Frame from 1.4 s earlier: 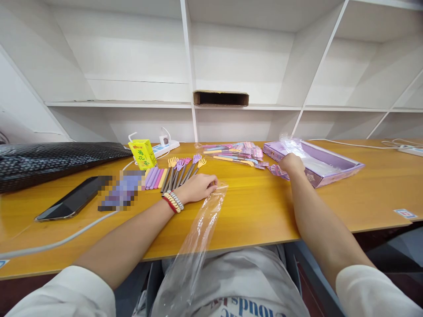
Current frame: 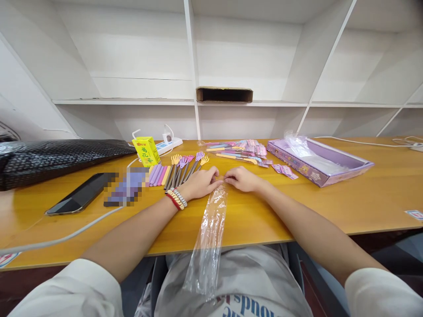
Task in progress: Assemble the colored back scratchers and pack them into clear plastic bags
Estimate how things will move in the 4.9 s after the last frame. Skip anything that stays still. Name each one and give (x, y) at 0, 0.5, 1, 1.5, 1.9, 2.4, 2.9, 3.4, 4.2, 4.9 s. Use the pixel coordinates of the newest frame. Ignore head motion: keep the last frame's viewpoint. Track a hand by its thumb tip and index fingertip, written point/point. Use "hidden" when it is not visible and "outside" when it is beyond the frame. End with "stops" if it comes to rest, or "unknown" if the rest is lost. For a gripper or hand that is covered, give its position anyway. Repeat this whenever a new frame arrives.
empty clear plastic bag: (209, 238) (209, 236) (213, 238) (219, 236) (223, 216) (223, 188) (223, 156) (223, 164) (220, 175) (221, 179)
left hand: (221, 182)/(219, 177) (222, 181)/(218, 184) (222, 183)/(219, 185) (223, 185)/(220, 186) (227, 190)/(225, 168) (218, 189)/(216, 191) (206, 159)/(207, 154) (212, 171)/(215, 156) (218, 184)/(218, 183) (222, 188)/(222, 181)
right hand: (227, 181)/(224, 183) (227, 184)/(226, 185) (227, 185)/(223, 186) (227, 183)/(224, 186) (235, 165)/(232, 167) (248, 156)/(244, 155) (245, 162)/(239, 161) (237, 179)/(230, 182) (234, 182)/(229, 181) (228, 185)/(227, 185)

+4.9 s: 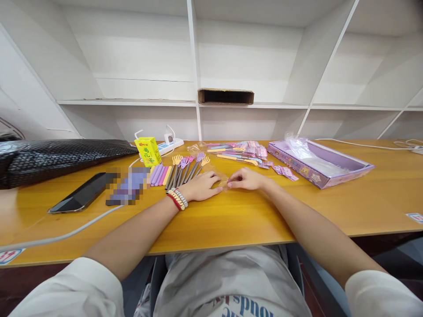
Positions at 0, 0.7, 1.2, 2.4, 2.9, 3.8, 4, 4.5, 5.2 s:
right hand: (229, 186)/(228, 186) (230, 187)/(228, 184) (230, 187)/(228, 183) (232, 179)/(230, 179) (233, 178)/(231, 178) (230, 191)/(227, 185) (228, 189)/(227, 184) (229, 189)/(227, 186) (230, 185)/(229, 183)

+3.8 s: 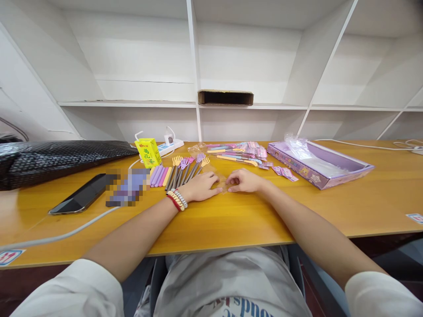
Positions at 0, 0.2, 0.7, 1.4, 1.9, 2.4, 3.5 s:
empty clear plastic bag: (223, 183) (223, 183) (223, 183) (223, 184) (223, 184) (224, 193) (218, 200)
left hand: (222, 190)/(220, 184) (222, 190)/(221, 184) (222, 190)/(220, 184) (222, 190)/(220, 183) (222, 191)/(222, 183) (224, 198)/(228, 190) (223, 177)/(221, 187)

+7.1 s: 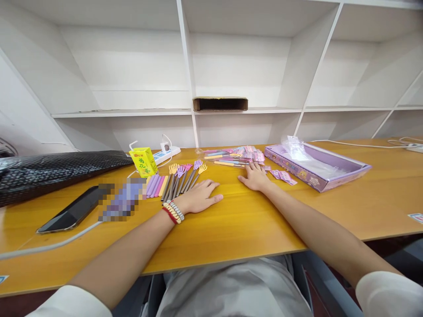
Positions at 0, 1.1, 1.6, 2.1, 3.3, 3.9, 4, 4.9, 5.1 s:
yellow back scratcher: (234, 164) (234, 164) (234, 164) (234, 168) (222, 189) (223, 190) (224, 190) (230, 178) (230, 179)
clear bag with purple header card: (241, 165) (241, 165) (241, 165) (240, 170) (225, 202) (228, 200) (230, 199) (242, 178) (242, 180)
right hand: (239, 177)/(244, 168) (238, 177)/(241, 173) (239, 177)/(244, 166) (240, 177)/(244, 171) (231, 194)/(218, 190) (226, 199)/(217, 182) (226, 197)/(218, 183) (234, 180)/(227, 178) (235, 181)/(229, 180)

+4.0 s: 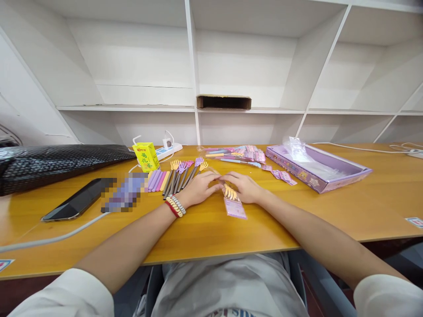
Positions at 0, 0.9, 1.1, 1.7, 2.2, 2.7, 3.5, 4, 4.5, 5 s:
yellow back scratcher: (224, 187) (231, 175) (231, 176) (232, 177) (243, 166) stops
clear bag with purple header card: (230, 195) (243, 175) (243, 177) (244, 176) (251, 162) (250, 163) (250, 164) (250, 164) (249, 166) (247, 166)
left hand: (222, 185)/(224, 180) (219, 189)/(220, 171) (219, 191)/(220, 173) (218, 190)/(216, 181) (215, 177)/(212, 170) (211, 176)/(212, 172) (215, 181)/(213, 176) (215, 176)/(208, 171) (214, 176)/(213, 178) (220, 179)/(220, 176)
right hand: (226, 194)/(219, 180) (235, 177)/(228, 176) (235, 179)/(229, 178) (236, 178)/(228, 177) (253, 157)/(246, 165) (257, 154)/(253, 165) (256, 154)/(252, 166) (256, 154)/(252, 166) (258, 154)/(256, 164) (255, 155)/(254, 164)

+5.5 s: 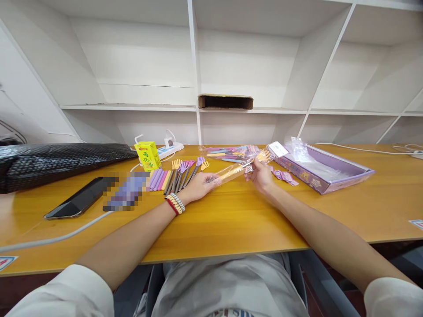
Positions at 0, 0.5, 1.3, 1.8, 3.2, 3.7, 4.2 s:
yellow back scratcher: (243, 168) (240, 168) (237, 171) (229, 169) (229, 167) (232, 171) (231, 178)
clear bag with purple header card: (249, 165) (250, 163) (242, 168) (251, 160) (231, 189) (228, 194) (228, 194)
left hand: (221, 182)/(222, 183) (220, 181)/(218, 184) (220, 185)/(220, 183) (216, 174)/(217, 176) (216, 175)/(214, 176) (215, 176)/(215, 178) (216, 180)/(216, 179)
right hand: (255, 156)/(252, 163) (262, 150)/(260, 158) (248, 164)/(251, 163) (269, 150)/(269, 154) (253, 166)/(263, 175) (247, 165)/(244, 161) (239, 179)/(237, 179)

